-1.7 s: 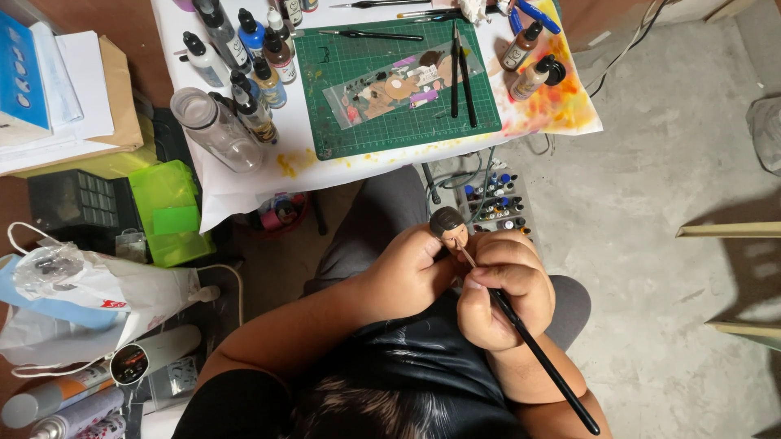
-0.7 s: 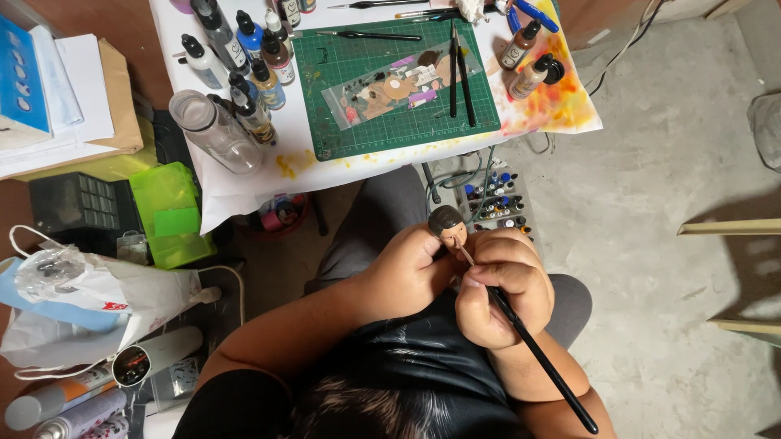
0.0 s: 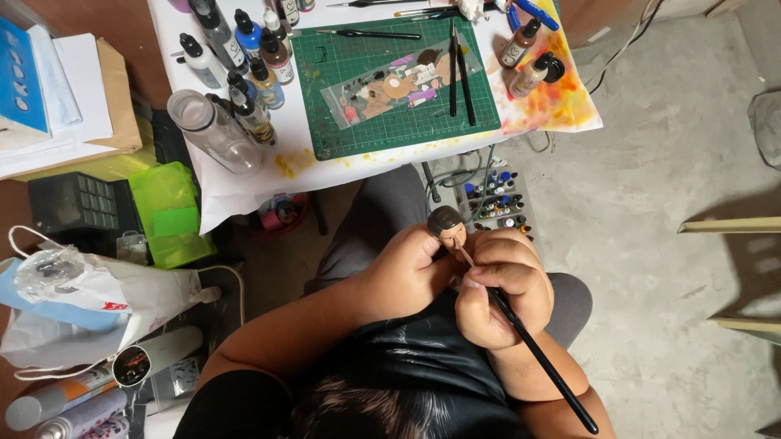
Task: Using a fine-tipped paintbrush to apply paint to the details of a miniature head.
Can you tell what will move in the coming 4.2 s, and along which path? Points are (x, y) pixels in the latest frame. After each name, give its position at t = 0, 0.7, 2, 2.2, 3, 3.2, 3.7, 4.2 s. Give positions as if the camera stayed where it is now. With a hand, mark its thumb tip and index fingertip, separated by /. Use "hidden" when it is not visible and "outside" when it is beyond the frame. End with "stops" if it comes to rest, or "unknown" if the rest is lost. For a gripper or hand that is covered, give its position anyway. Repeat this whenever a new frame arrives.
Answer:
miniature head with dark hair on a stick: (448, 227) (446, 222) (445, 224) (445, 224) (430, 210) (426, 209) (410, 206) (354, 195)
black fine-tipped paintbrush: (526, 337) (524, 329) (522, 330) (522, 330) (566, 324) (566, 323) (559, 288) (430, 128)
left hand: (469, 253)/(477, 261) (459, 250)/(472, 258) (457, 253)/(468, 258) (457, 252)/(469, 257) (453, 236)/(461, 249) (456, 241)/(458, 247) (440, 231)/(443, 240) (380, 213)/(388, 218)
right hand: (474, 267)/(474, 276) (474, 257)/(472, 270) (472, 258)/(472, 270) (471, 258)/(471, 271) (502, 276)/(510, 271) (515, 283)/(516, 273) (499, 248)/(518, 244) (397, 120)/(396, 111)

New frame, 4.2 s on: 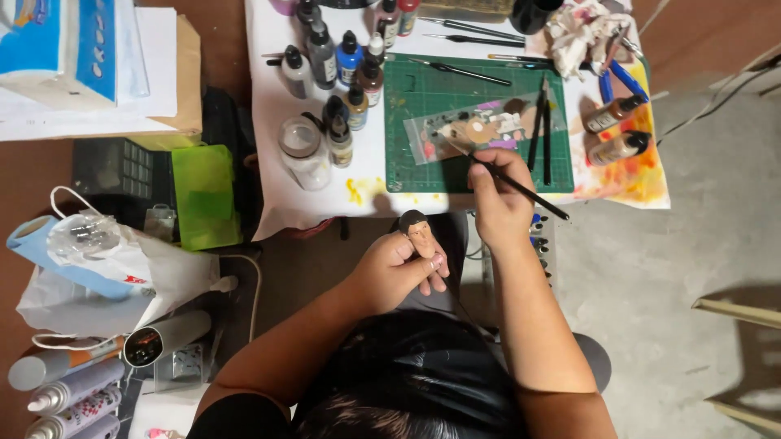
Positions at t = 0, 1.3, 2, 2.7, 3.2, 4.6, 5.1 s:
miniature head with dark hair on a stick: (417, 232) (432, 239) (508, 290) stops
black fine-tipped paintbrush: (510, 182) (577, 295) (590, 420) (592, 423) (589, 422) stops
left hand: (441, 256)/(447, 263) (450, 268)/(454, 275) (512, 332)/(516, 341) (524, 339)/(516, 340) stops
right hand: (477, 165)/(478, 157) (514, 283)/(522, 275) (553, 374)/(569, 378) (549, 366)/(560, 369) (546, 366)/(557, 366) stops

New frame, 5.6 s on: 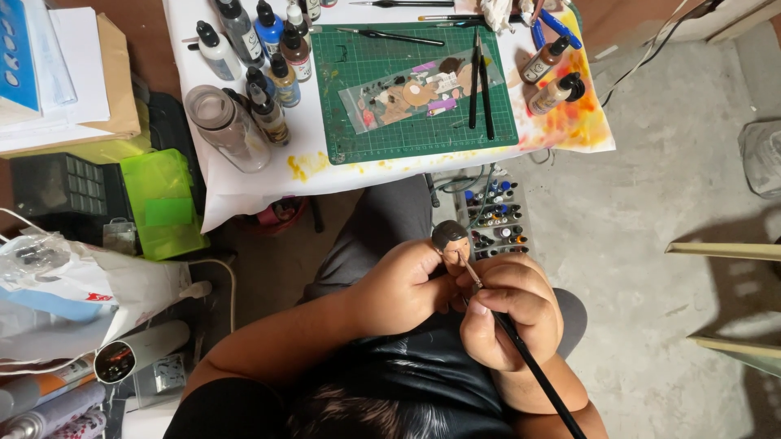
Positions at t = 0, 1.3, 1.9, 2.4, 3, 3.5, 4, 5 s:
miniature head with dark hair on a stick: (451, 244) (444, 245) (444, 254) (446, 263) stops
black fine-tipped paintbrush: (522, 349) (554, 347) (583, 327) (583, 340) (582, 336) stops
left hand: (468, 282)/(457, 289) (456, 282)/(464, 293) (472, 289)/(465, 294) (470, 296)/(464, 304) (470, 296)/(466, 307) (468, 296)/(463, 306) (462, 297)/(457, 305) (467, 295)/(456, 305)
right hand: (479, 301)/(488, 299) (515, 307)/(513, 301) (522, 295)/(523, 290) (516, 300)/(516, 298) (509, 297)/(508, 295) stops

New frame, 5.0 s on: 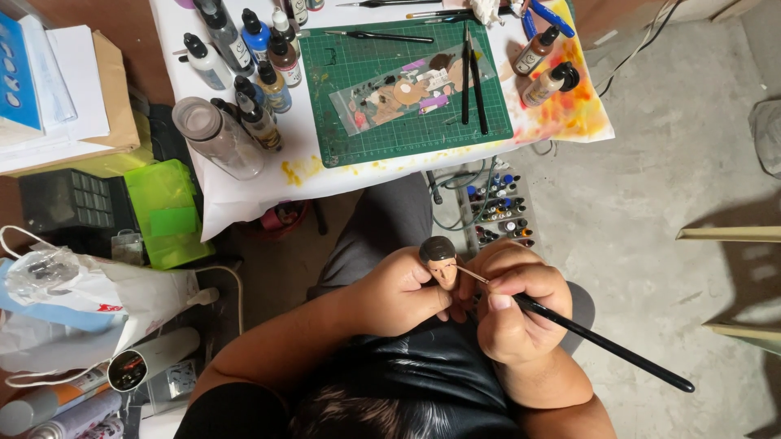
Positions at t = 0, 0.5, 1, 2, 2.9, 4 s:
miniature head with dark hair on a stick: (439, 261) (439, 261) (439, 262) (391, 231) (357, 206) (357, 208)
black fine-tipped paintbrush: (574, 327) (573, 326) (573, 325) (491, 156) (412, 88) (424, 88)
left hand: (463, 292)/(452, 303) (460, 295)/(453, 300) (458, 295)/(450, 302) (416, 255)/(419, 261) (376, 221)/(381, 223) (377, 225)/(382, 225)
right hand: (499, 291)/(497, 289) (500, 291)/(498, 289) (498, 290)/(497, 290) (457, 149)/(455, 142) (376, 99)/(377, 114) (391, 95)/(391, 93)

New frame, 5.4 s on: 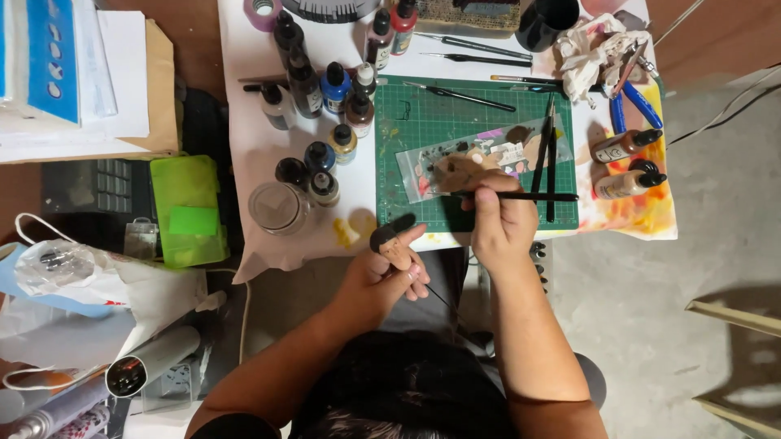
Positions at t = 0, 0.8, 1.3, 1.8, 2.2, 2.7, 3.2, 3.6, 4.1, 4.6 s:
miniature head with dark hair on a stick: (390, 248) (394, 253) (412, 270) (497, 355) (514, 369) (517, 372) (518, 377) (513, 375) stops
black fine-tipped paintbrush: (510, 195) (502, 189) (557, 251) outside outside outside outside outside stops
left hand: (415, 268)/(424, 236) (422, 272)/(430, 257) (437, 299)/(448, 291) (518, 406)/(519, 406) (530, 418)/(516, 429) (531, 419)/(526, 423) (531, 420)/(520, 430) stops
right hand: (487, 187)/(471, 187) (476, 181)/(462, 183) (542, 257)/(545, 244) outside outside outside outside outside stops

